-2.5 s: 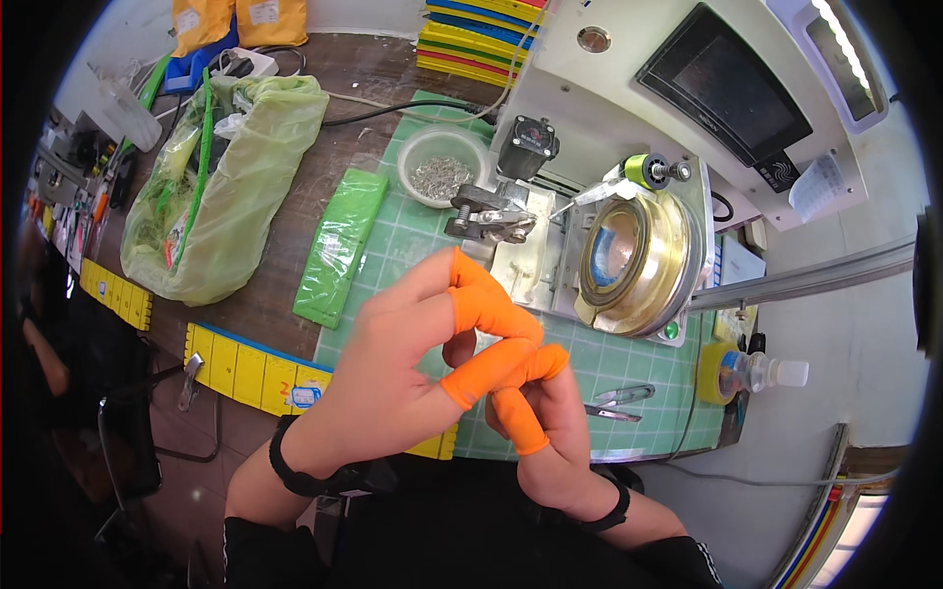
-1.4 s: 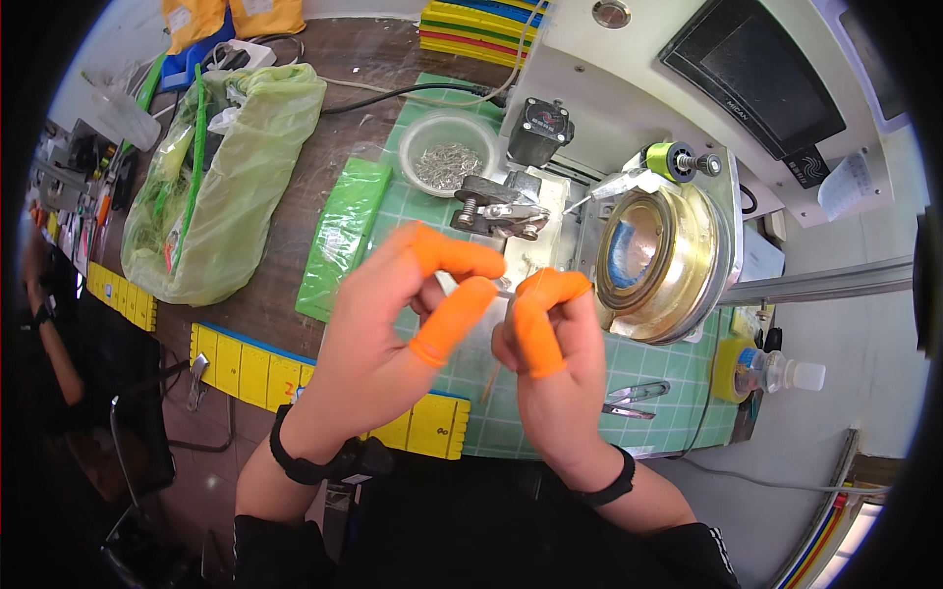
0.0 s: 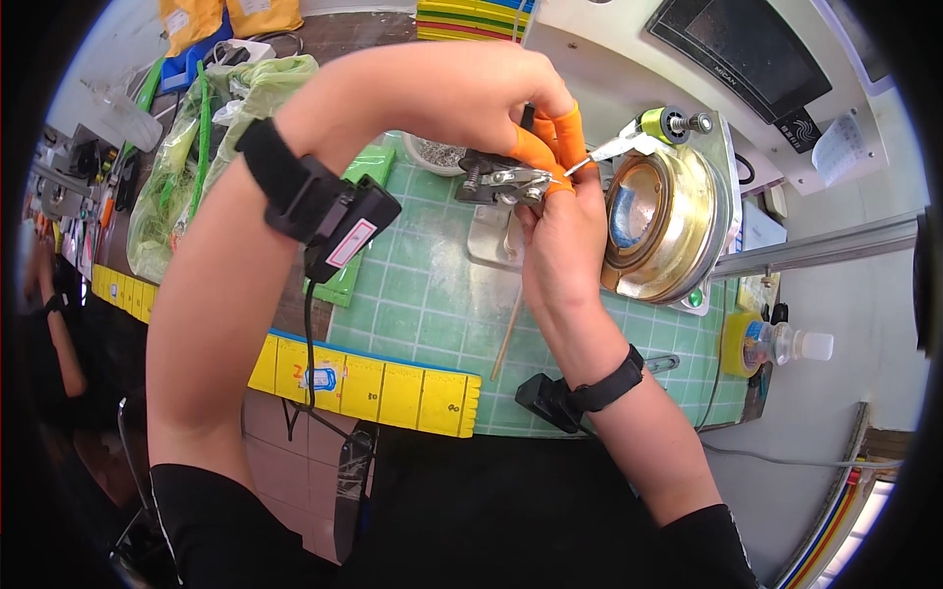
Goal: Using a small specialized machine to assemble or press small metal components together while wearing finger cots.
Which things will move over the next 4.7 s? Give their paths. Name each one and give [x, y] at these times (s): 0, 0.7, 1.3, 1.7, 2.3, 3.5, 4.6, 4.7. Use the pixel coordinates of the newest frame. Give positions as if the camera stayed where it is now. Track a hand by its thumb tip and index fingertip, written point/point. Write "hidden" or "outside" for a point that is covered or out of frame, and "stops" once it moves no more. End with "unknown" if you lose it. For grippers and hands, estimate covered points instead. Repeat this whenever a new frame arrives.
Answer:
thin wooden stick: [508, 327] [522, 298] [547, 320] [582, 304] [617, 314] [521, 325] stops
left hand: [541, 163]/[566, 157] [515, 405]/[528, 389] [487, 369]/[497, 359] [492, 372]/[498, 358] [493, 377]/[499, 363] [546, 403]/[549, 392] [484, 145]/[483, 136] [482, 145]/[482, 138]
right hand: [547, 166]/[548, 139] [542, 377]/[517, 338] [537, 330]/[537, 283] [573, 359]/[577, 297] [635, 410]/[636, 325] [732, 382]/[743, 332] [744, 366]/[727, 353] [744, 366]/[727, 353]

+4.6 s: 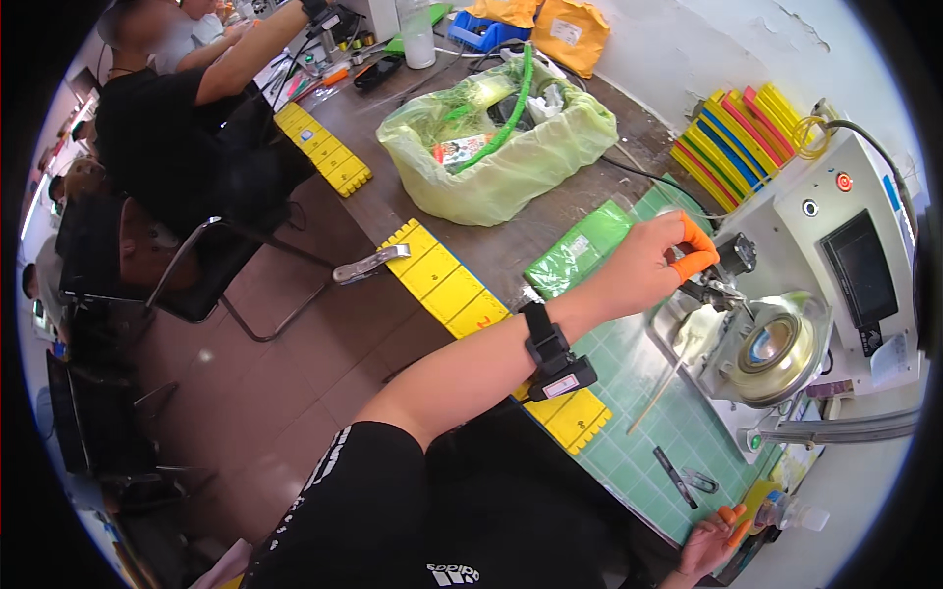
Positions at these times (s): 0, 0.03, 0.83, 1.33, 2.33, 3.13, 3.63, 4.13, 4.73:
left hand: [709, 262]/[709, 257] [707, 262]/[707, 257] [671, 248]/[684, 240] [639, 228]/[646, 227] [624, 203]/[625, 197] [616, 213]/[625, 208] [660, 259]/[667, 254] [636, 231]/[643, 229] [668, 261]/[677, 258]
right hand: [748, 524]/[743, 505] [748, 524]/[743, 505] [735, 522]/[730, 512] [724, 522]/[716, 509] [721, 508]/[710, 509] [714, 507]/[691, 537] [718, 518]/[695, 546] stops

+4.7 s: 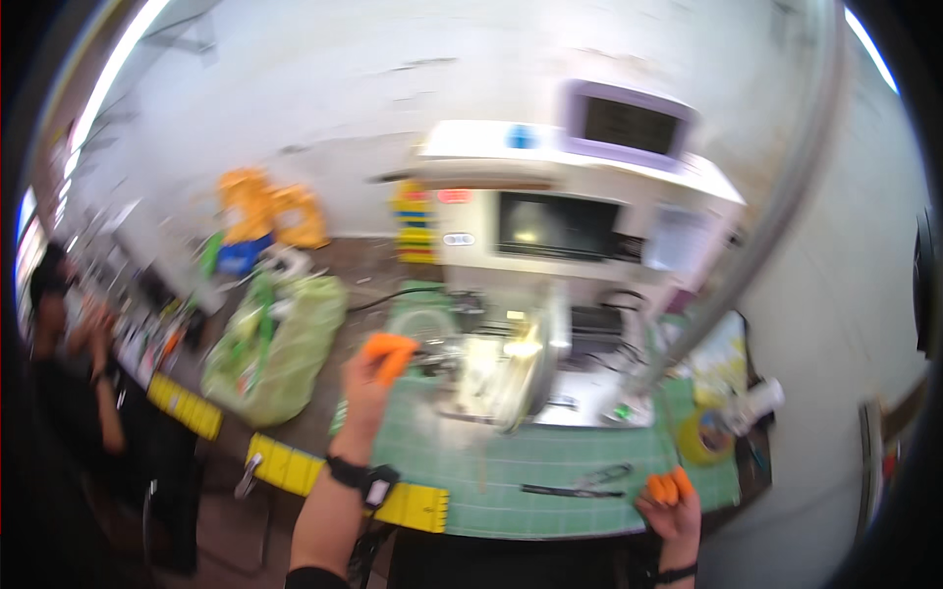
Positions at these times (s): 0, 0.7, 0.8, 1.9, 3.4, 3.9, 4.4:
metal thread snips: [606, 474] [606, 474] [606, 474] [606, 474] [466, 396] [462, 390] [466, 477]
left hand: [406, 356]/[410, 349] [420, 356]/[421, 344] [426, 353]/[427, 342] [403, 357]/[407, 347] [437, 360]/[440, 353] [433, 361]/[435, 353] [413, 347]/[419, 346]
right hand: [680, 468]/[674, 500] [690, 453]/[668, 449] [685, 464]/[667, 453] [596, 506]/[590, 491] [497, 394]/[459, 423] [493, 391]/[447, 408] [489, 477]/[468, 509]

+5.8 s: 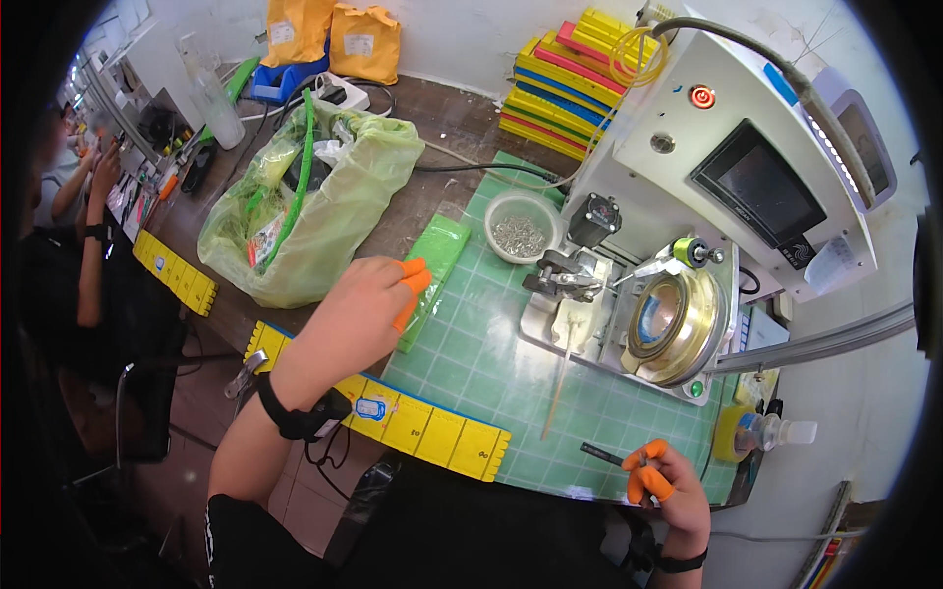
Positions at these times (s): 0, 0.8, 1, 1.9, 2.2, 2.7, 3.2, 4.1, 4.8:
metal thread snips: [647, 479] [655, 452] stops
left hand: [397, 306]/[422, 281] [539, 304]/[578, 251] [549, 292]/[572, 257] [550, 310]/[591, 289] [580, 307]/[586, 288] [593, 310]/[601, 293] [595, 343]/[609, 330] [565, 326]/[572, 316] [603, 344]/[606, 330]
right hand: [636, 474]/[627, 467] [578, 383]/[582, 333] [602, 308]/[597, 288] [597, 301]/[599, 287] [603, 300]/[603, 291] [607, 303]/[604, 299] [594, 352]/[576, 350] [789, 432]/[794, 419] [808, 322]/[786, 272]

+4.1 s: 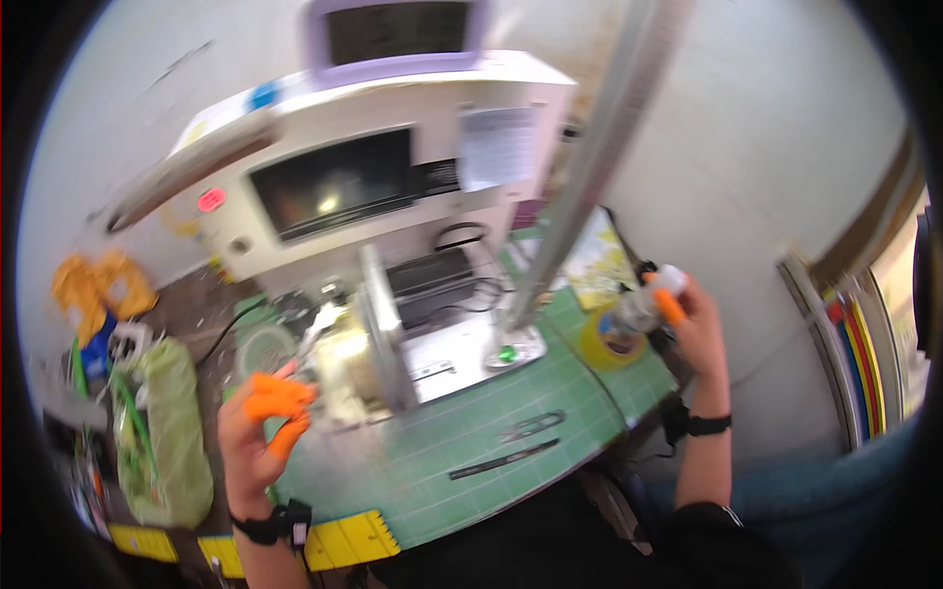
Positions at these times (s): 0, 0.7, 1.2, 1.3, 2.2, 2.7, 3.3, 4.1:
small white glue bottle with teal nozzle: hidden [410, 295] [403, 295] [401, 296] [433, 328] [434, 402] [447, 416] [543, 389]
left hand: [310, 416]/[299, 409] [330, 415]/[316, 405] [331, 412]/[315, 403] [332, 411]/[316, 402] [337, 408]/[327, 398] stops
right hand: [668, 291]/[664, 275] [380, 285]/[409, 224] [362, 295]/[401, 221] [359, 299]/[401, 219] [410, 337]/[431, 258] [399, 398]/[453, 344] [438, 412]/[465, 360] [565, 387]/[557, 339]

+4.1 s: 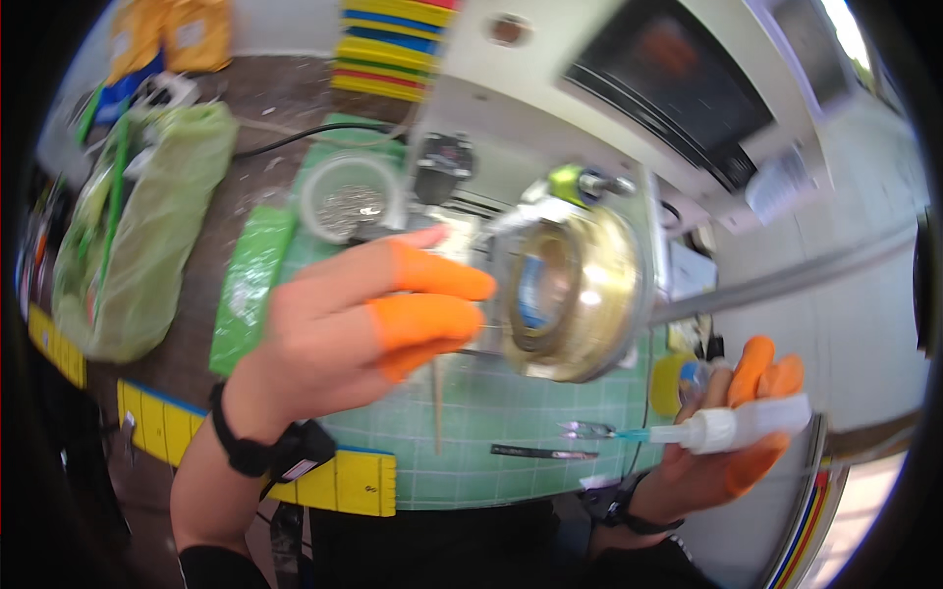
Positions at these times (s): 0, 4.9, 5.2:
small white glue bottle with teal nozzle: [741, 426] [674, 430] [674, 430]
blue lighter: hidden [749, 444] [711, 410]
right hand: [792, 434]/[761, 383] [747, 452]/[737, 455] [729, 415]/[735, 409]

